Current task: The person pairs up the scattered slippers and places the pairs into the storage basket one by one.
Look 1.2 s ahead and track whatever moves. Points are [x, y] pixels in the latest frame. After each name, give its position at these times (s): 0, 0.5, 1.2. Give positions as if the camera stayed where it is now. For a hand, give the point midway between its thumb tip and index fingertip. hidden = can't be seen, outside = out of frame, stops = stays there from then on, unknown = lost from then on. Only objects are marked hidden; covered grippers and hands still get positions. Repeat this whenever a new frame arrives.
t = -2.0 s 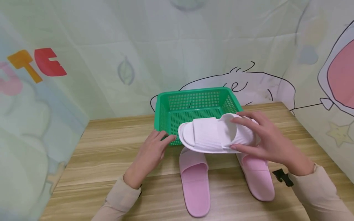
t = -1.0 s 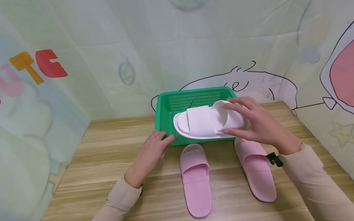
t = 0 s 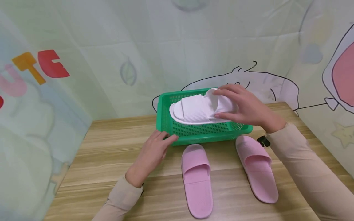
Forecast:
nested pair of white slippers: [204, 109] [201, 103] [198, 100]
right hand: [209, 106] [204, 100] [200, 95]

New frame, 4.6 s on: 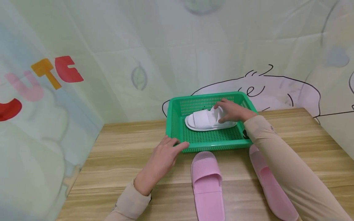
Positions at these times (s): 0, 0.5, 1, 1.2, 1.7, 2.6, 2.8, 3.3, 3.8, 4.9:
left hand: [177, 147] [177, 147] [177, 147] [177, 147] [176, 147] [176, 147] [177, 147] [177, 147] [179, 148] [198, 172]
right hand: [209, 116] [209, 116] [208, 114] [208, 108] [208, 107] [234, 138] [235, 142] [231, 151] stops

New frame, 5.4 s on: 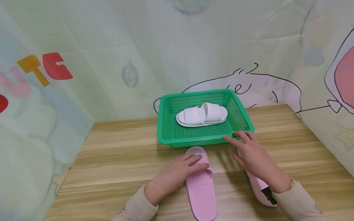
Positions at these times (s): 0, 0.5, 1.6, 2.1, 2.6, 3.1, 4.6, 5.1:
pink slipper: [201, 184] [202, 183] [204, 183] [195, 179] stops
pink slipper: [258, 184] [258, 184] [258, 184] [258, 184] [258, 184] [258, 184] [256, 172] [254, 171]
left hand: [189, 166] [192, 168] [188, 174] [183, 177] stops
right hand: [220, 144] [220, 144] [220, 144] [219, 143] [219, 143] [220, 144] [237, 157] [242, 154]

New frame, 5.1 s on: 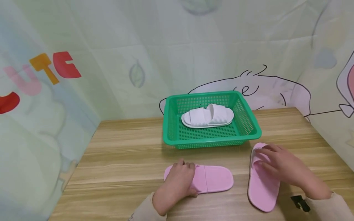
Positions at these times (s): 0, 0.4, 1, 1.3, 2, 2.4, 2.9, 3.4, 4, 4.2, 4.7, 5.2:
pink slipper: [264, 177] [264, 177] [264, 177] [263, 177] [263, 177] [263, 177] [262, 177] [261, 179] [261, 180] [257, 179] [245, 177] [236, 177]
right hand: [248, 157] [263, 164] [262, 164] [262, 165] [262, 165] [262, 165] [263, 166] [262, 169] [258, 172] [255, 175] [245, 173] [234, 175]

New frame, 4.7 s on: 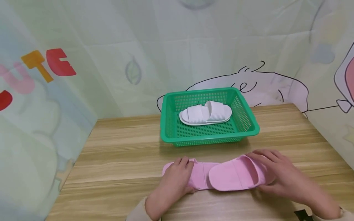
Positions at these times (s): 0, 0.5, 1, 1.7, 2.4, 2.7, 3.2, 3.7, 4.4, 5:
pink slipper: [196, 176] [195, 176] [192, 177] [191, 177] [190, 177] [191, 175] [192, 176] [196, 177] [200, 180] [203, 182]
pink slipper: [243, 174] [234, 174] [226, 174] [223, 173] [225, 172] [227, 170] [228, 171] [228, 172] [226, 177] [225, 178]
left hand: [186, 176] [186, 176] [186, 176] [187, 175] [189, 173] [191, 172] [193, 173] [196, 172] [201, 178] [203, 180]
right hand: [242, 170] [231, 172] [222, 172] [219, 170] [223, 169] [227, 168] [227, 168] [226, 170] [221, 176] [219, 179]

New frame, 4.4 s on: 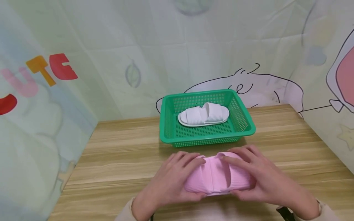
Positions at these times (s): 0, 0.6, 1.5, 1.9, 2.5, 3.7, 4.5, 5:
pink slipper: [198, 178] [200, 180] [202, 181] [203, 182] [205, 181] [218, 178] [220, 169] [219, 153]
pink slipper: [222, 174] [221, 176] [220, 177] [220, 178] [223, 179] [233, 177] [236, 169] [234, 152]
left hand: [199, 176] [201, 178] [202, 181] [205, 181] [203, 178] [174, 148] stops
right hand: [218, 173] [216, 177] [214, 178] [213, 179] [217, 181] [229, 180] [232, 173] [231, 155]

